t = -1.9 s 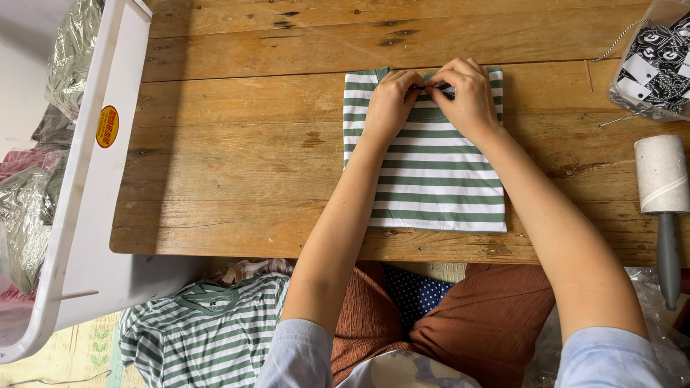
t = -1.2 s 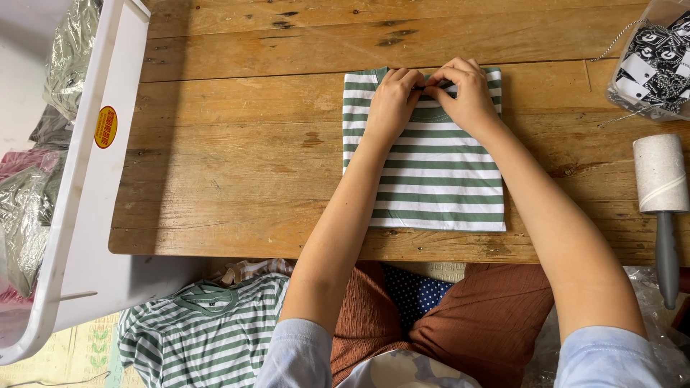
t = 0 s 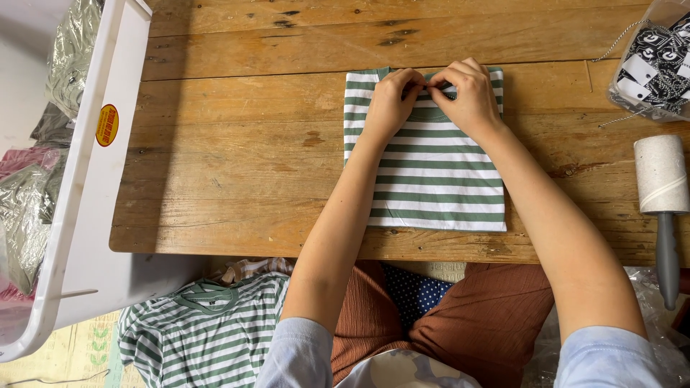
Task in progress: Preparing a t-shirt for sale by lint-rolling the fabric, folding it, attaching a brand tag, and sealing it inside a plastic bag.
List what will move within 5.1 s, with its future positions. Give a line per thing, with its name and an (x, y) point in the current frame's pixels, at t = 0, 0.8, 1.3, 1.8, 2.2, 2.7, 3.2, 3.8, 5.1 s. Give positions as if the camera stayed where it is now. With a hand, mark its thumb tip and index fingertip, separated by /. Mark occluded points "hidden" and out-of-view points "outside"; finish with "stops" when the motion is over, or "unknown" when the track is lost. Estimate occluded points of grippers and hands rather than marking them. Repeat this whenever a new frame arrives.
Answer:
left hand: (418, 90)/(421, 83) (417, 95)/(415, 89) (418, 92)/(417, 86) (413, 93)/(410, 69) (417, 94)/(420, 87) (417, 94)/(419, 88) (417, 93)/(420, 88) (417, 92)/(419, 89) (416, 96)/(415, 92)

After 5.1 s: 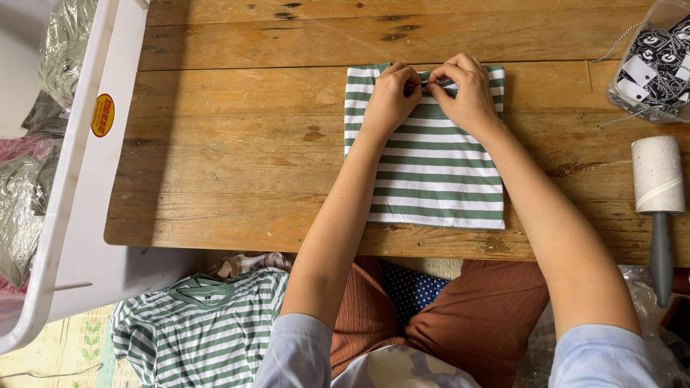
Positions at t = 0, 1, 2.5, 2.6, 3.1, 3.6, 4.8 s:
black brand tag with ball chain: (446, 85) (468, 79) (413, 75) (414, 76) (416, 77) (418, 92) (419, 99)
left hand: (417, 91)/(416, 87) (383, 60)/(382, 62) (404, 70)/(409, 59) (405, 72)/(409, 57) (407, 67)/(414, 55) (416, 81)/(421, 71) (422, 86)/(427, 80)
right hand: (432, 86)/(433, 84) (455, 81)/(448, 77) (420, 90)/(416, 79) (422, 91)/(416, 82) (425, 92)/(419, 82) (426, 77)/(427, 77) (441, 82)/(439, 79)

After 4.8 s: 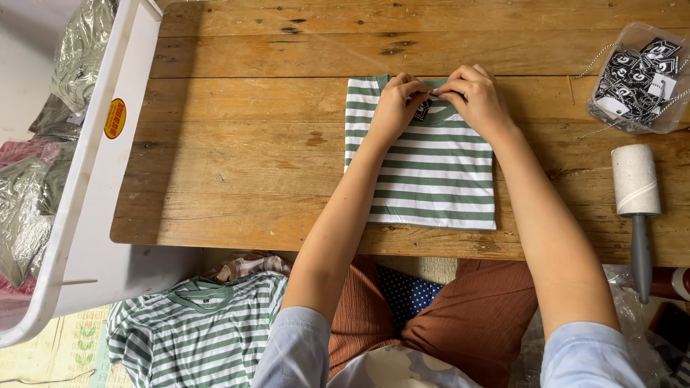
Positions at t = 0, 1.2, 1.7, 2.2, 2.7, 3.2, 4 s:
right hand: (442, 94)/(440, 91) (437, 87)/(433, 78) (433, 96)/(434, 81) (432, 90)/(442, 82) (429, 96)/(428, 88) (437, 94)/(435, 89) (428, 91)/(427, 89)

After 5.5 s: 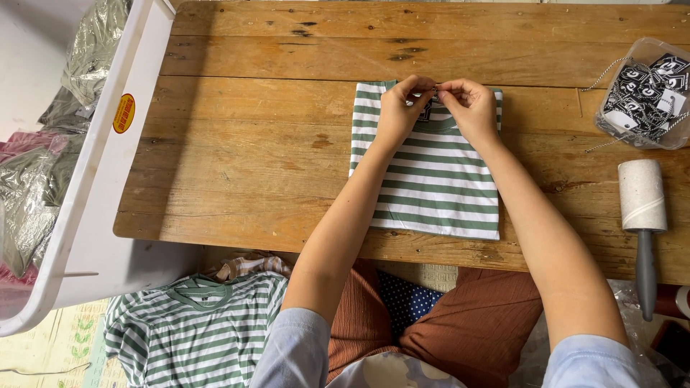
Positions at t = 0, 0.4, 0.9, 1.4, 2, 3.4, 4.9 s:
folded green-and-white striped t-shirt: (425, 160) (425, 159) (425, 159) (424, 159) (424, 158) (424, 158) (407, 137)
left hand: (432, 93)/(434, 86) (431, 95)/(428, 87) (432, 100)/(428, 82) (430, 101)/(430, 88) (428, 96)/(431, 88) (429, 97)/(429, 95) (565, 218)/(598, 203)
right hand: (441, 94)/(439, 88) (440, 96)/(441, 88) (436, 97)/(437, 87) (434, 98)/(433, 95) (433, 96)/(435, 90) (438, 93)/(438, 95) outside

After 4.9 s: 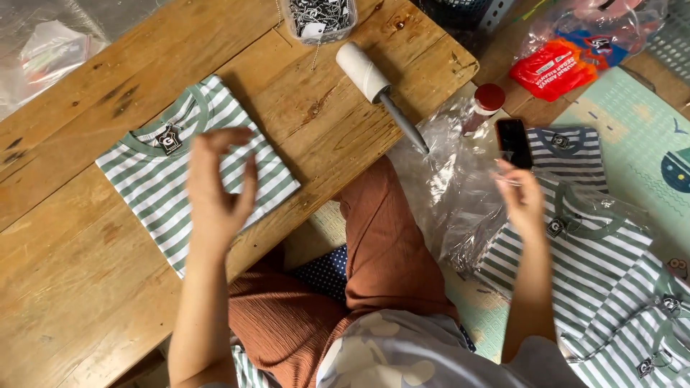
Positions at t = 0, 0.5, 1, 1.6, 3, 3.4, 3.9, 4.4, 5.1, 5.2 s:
folded green-and-white striped t-shirt: (194, 175) (194, 175) (194, 175) (219, 177) (234, 166) (246, 167) (243, 182) (274, 186) (249, 196) (256, 200)
clear plastic bag: (480, 205) (450, 186) (405, 157) outside (25, 269) (37, 275) (66, 261) (72, 266) (133, 240) (135, 238)
left hand: (254, 158)/(246, 136) (467, 175)/(435, 78) (255, 197)/(273, 184) outside (100, 277)/(85, 260) (91, 257)/(79, 231) (127, 234)/(87, 202) (154, 227)/(121, 189) (236, 243)/(205, 210) (239, 242)/(207, 209)

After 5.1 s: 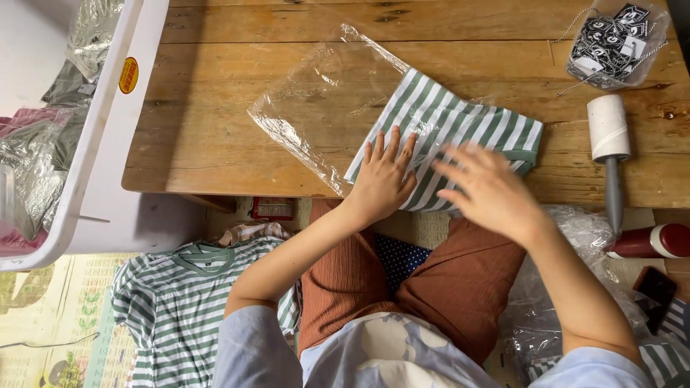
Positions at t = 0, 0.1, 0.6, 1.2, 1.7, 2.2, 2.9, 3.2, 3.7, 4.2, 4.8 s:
folded green-and-white striped t-shirt: (444, 149) (444, 155) (412, 144) (363, 132) (333, 98) (319, 81) (292, 60) (298, 85) (391, 156) (398, 153) (398, 152)
black brand tag with ball chain: hidden hidden hidden hidden hidden hidden (320, 77) (332, 89) (379, 113) (387, 110) (385, 111)
clear plastic bag: (350, 113) (352, 113) (341, 100) (320, 90) (311, 79) (310, 75) (298, 70) (307, 90) (391, 146) (398, 142) (399, 137)
left hand: (413, 175)/(413, 132) (414, 177)/(415, 133) (391, 172)/(404, 137) (366, 160)/(384, 132) (352, 142)/(372, 116) (348, 138)/(364, 104) (305, 95)/(296, 61) (301, 116)/(271, 109) (435, 154)/(431, 138) (333, 58)/(321, 72) (322, 64)/(310, 44)
right hand: (433, 192)/(436, 167) (441, 193)/(448, 148) (397, 171)/(408, 134) (367, 168)/(377, 140) (347, 134)/(336, 95) (340, 132)/(326, 92) (332, 124)/(324, 84) (403, 132)/(409, 96) (467, 105)/(485, 86) (455, 38)/(455, 38) (465, 28)/(467, 8)

